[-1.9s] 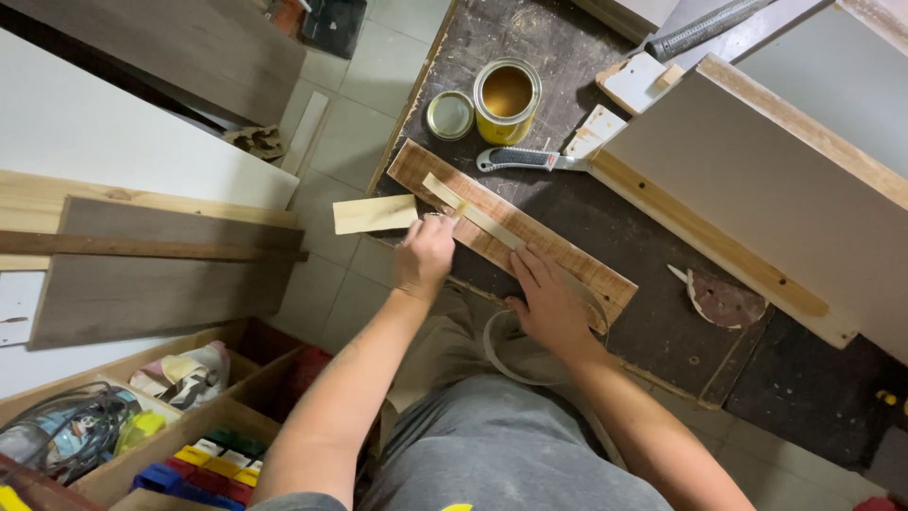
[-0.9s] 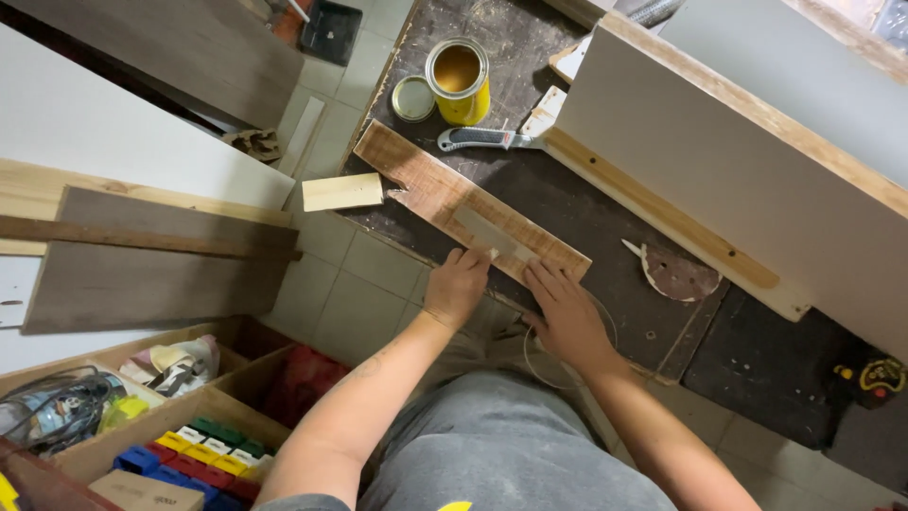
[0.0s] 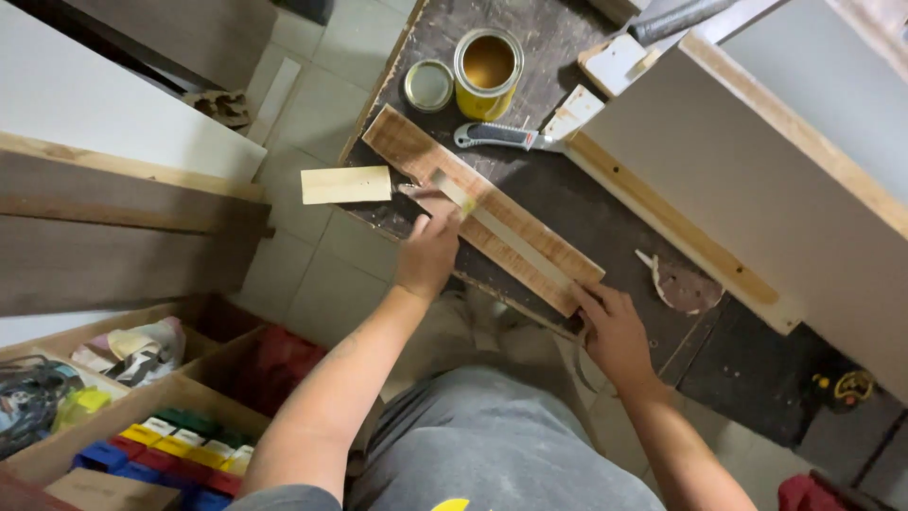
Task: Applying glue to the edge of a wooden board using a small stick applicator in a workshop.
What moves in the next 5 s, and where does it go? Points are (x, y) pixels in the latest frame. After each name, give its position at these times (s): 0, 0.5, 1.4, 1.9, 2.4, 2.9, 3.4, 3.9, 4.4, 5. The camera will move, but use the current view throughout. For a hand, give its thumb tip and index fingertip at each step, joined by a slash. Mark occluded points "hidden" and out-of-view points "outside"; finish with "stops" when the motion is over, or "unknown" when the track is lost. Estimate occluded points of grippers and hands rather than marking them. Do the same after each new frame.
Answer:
small glue applicator stick: (463, 213) (523, 270) (499, 251) (513, 261) (558, 308) (541, 295) (481, 227) (448, 190) (410, 138) (415, 155)
long beige edge banding strip: (553, 275) (568, 296) (570, 294) (570, 296) (589, 312) (576, 305) (555, 278) (530, 252) (517, 238) (517, 235)
left hand: (455, 230)/(455, 224) (510, 285)/(510, 282) (501, 264)/(492, 259) (506, 271)/(503, 268) (551, 313)/(538, 312) (533, 297)/(522, 294) (466, 249)/(469, 251) (437, 197)/(439, 207) (402, 162)/(399, 168) (412, 174)/(411, 167)
right hand: (585, 311)/(572, 284) (591, 312)/(588, 296) (593, 310)/(592, 300) (590, 312)/(590, 303) (591, 314)/(593, 306) (590, 309)/(593, 302) (587, 312)/(593, 302) (589, 315)/(585, 303) (585, 312)/(583, 299) (580, 312)/(578, 301)

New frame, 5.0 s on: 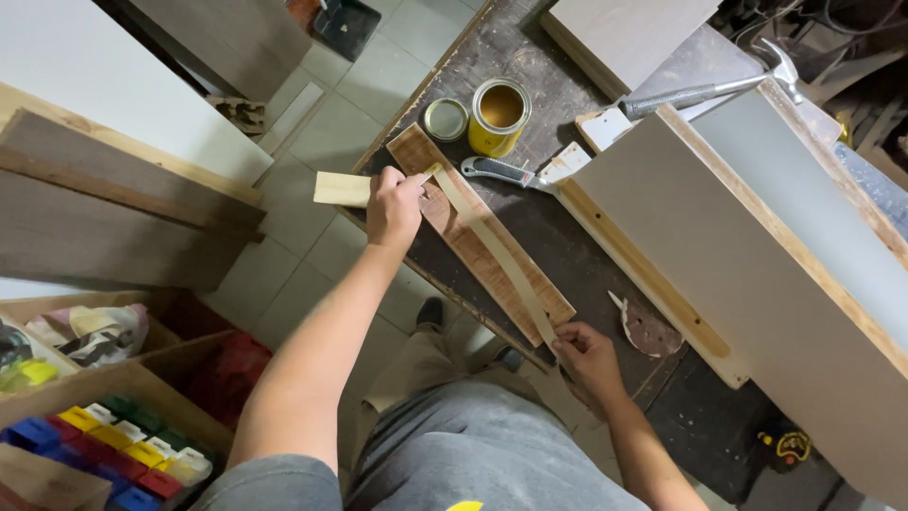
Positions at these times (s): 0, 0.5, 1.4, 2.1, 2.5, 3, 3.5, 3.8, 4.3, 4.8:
small glue applicator stick: (426, 175) (402, 146) (422, 163) (445, 212) (483, 262) (495, 285) (496, 287) (494, 290) (500, 285) (501, 284)
long beige edge banding strip: (506, 263) (500, 257) (475, 232) (504, 269) (525, 287) (544, 305) (555, 291) (553, 287) (542, 234) (488, 228)
left hand: (421, 191)/(421, 184) (399, 163)/(401, 151) (417, 179)/(413, 178) (436, 223)/(444, 216) (471, 271)/(480, 270) (485, 294)/(488, 298) (489, 294)/(491, 302) (489, 293)/(490, 300) (491, 298)/(497, 294) (483, 306)/(489, 298)
right hand: (556, 342)/(555, 331) (541, 309)/(539, 297) (503, 268)/(506, 256) (535, 328)/(538, 305) (544, 344)/(550, 320) (543, 336)/(557, 308) (571, 321)/(578, 321) (574, 319)/(591, 282) (582, 257)/(590, 229) (480, 142)/(484, 120)

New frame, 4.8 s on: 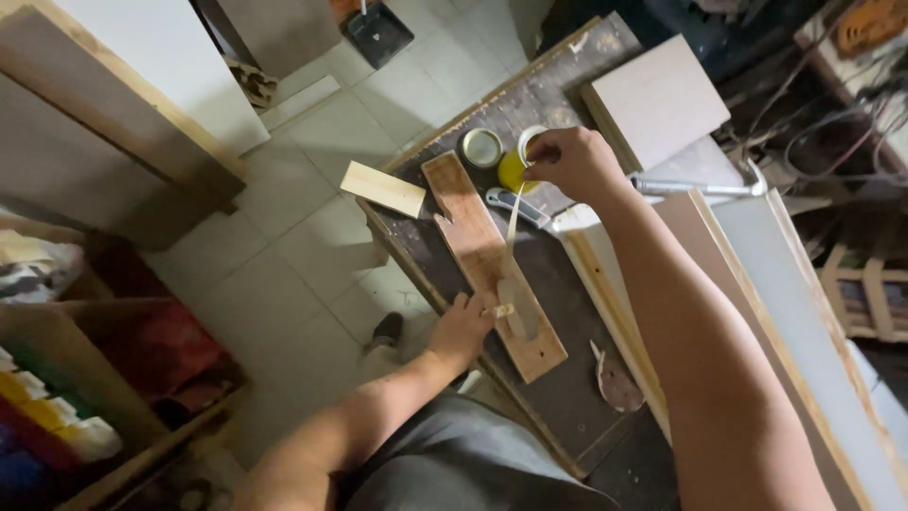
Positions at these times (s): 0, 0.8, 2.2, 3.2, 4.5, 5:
small glue applicator stick: (499, 311) (489, 306) (487, 304) (526, 341) (555, 141) (535, 143)
long beige edge banding strip: (509, 255) (488, 230) (503, 297) (503, 297) (550, 339) (543, 342)
left hand: (477, 328)/(485, 322) (463, 318)/(473, 313) (463, 313)/(475, 309) (518, 337)/(514, 336) (550, 133)/(530, 143) (553, 137)/(560, 142)
right hand: (524, 177)/(530, 159) (497, 143)/(499, 142) (550, 375)/(563, 374) (554, 400)/(567, 396) (550, 381)/(560, 378) (546, 383)/(557, 375)

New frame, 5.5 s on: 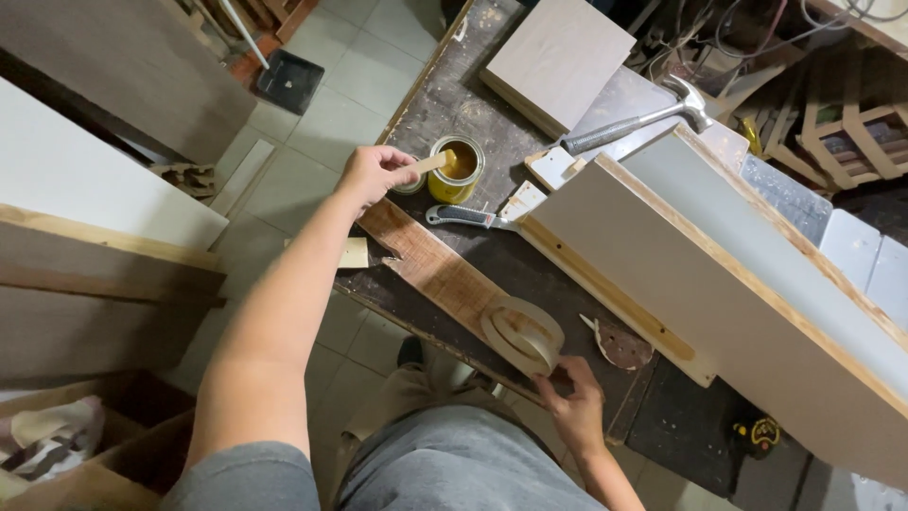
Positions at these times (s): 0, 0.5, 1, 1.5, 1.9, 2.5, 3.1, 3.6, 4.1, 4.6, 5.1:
small glue applicator stick: (423, 166) (438, 158) (442, 120) (485, 141) (532, 163) (453, 245) (327, 149) (374, 139) (403, 150) (420, 216) (439, 290)
long beige edge banding strip: (522, 336) (521, 333) (521, 334) (518, 332) (514, 342) (479, 329) (429, 282) (430, 280) (443, 288) (443, 289) (455, 284)
left hand: (419, 177)/(417, 166) (413, 160)/(415, 175) (424, 129)/(427, 150) (428, 26)/(437, 56) (518, 229)/(509, 211) (458, 283)/(456, 265) (364, 157)/(353, 169) (404, 147)/(388, 161) (418, 170)/(407, 173) (418, 256)/(420, 263) (433, 301)/(434, 298)
right hand: (537, 376)/(547, 364) (539, 373)/(545, 360) (536, 372)/(545, 361) (536, 372)/(543, 359) (533, 369)/(541, 356) (526, 362)/(536, 347) (511, 352)/(517, 342) (507, 348)/(521, 336) (525, 344)/(539, 334) (519, 337)/(532, 331) (526, 335)/(539, 327)

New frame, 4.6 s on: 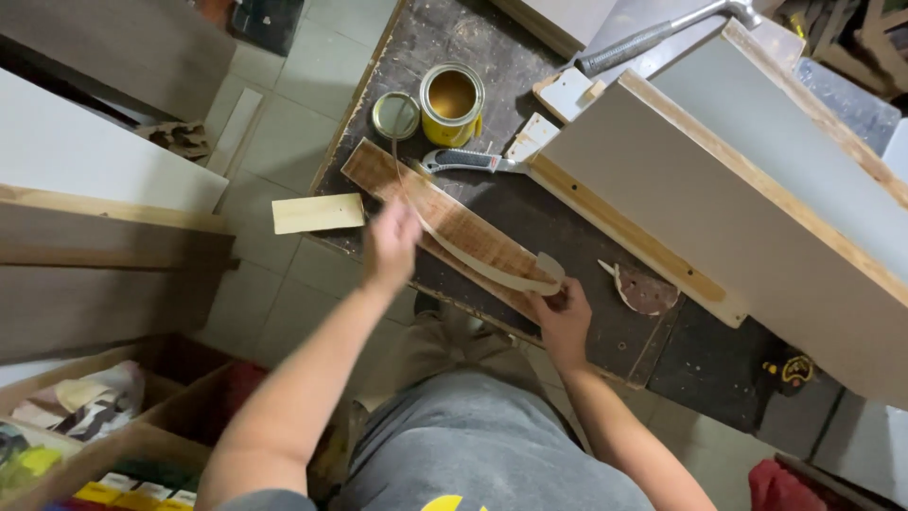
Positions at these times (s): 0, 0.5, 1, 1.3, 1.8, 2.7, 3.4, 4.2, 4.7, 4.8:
small glue applicator stick: (417, 167) (443, 249) (449, 252) (448, 258) (474, 269) (507, 291) (542, 316) (573, 336) (587, 345) (573, 337)
long beige edge banding strip: (448, 246) (461, 241) (469, 246) (469, 246) (468, 245) (475, 256) (481, 260) (475, 263) stops
left hand: (416, 214)/(420, 221) (437, 261)/(439, 257) (439, 267)/(440, 254) (445, 274)/(450, 259) (459, 294)/(464, 273) (504, 302)/(491, 302) (530, 338)/(536, 319) (555, 356)/(568, 335) (559, 359)/(575, 347) (549, 357)/(566, 339)
right hand: (533, 292)/(547, 284) (540, 291)/(553, 281) (540, 297)/(554, 287) (537, 299)/(551, 289) (540, 300)/(550, 291) (577, 322)/(587, 309) (586, 338)/(592, 321) (593, 345)/(591, 324) stops

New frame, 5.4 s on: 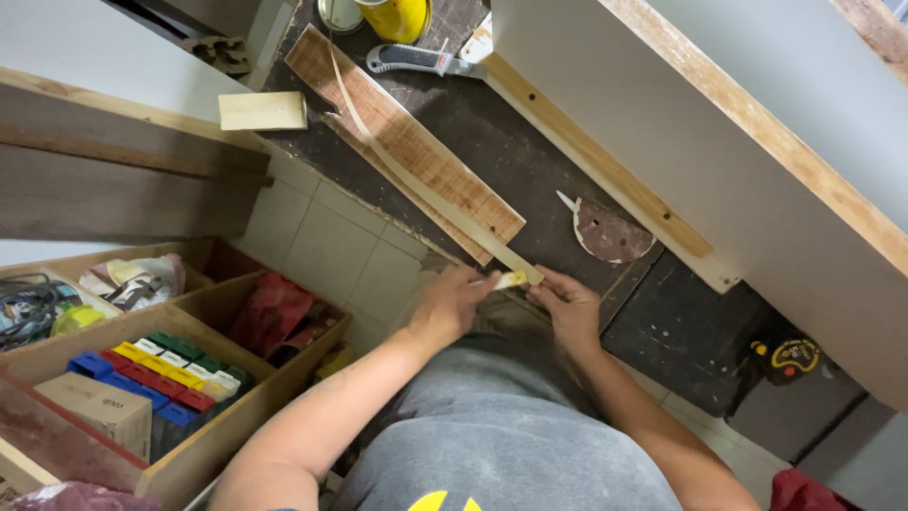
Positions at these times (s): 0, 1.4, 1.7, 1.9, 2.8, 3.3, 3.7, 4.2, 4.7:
small glue applicator stick: (509, 280) (507, 277) (438, 222) (479, 255) (410, 192) (430, 222) (472, 247) (516, 277) (491, 263)
left hand: (479, 296)/(496, 278) (466, 255)/(460, 276) (423, 229)/(423, 244) (452, 237)/(443, 247) (375, 186)/(374, 203) (412, 238)/(418, 244) (462, 250)/(454, 264) (492, 292)/(498, 280) (483, 258)/(470, 275)

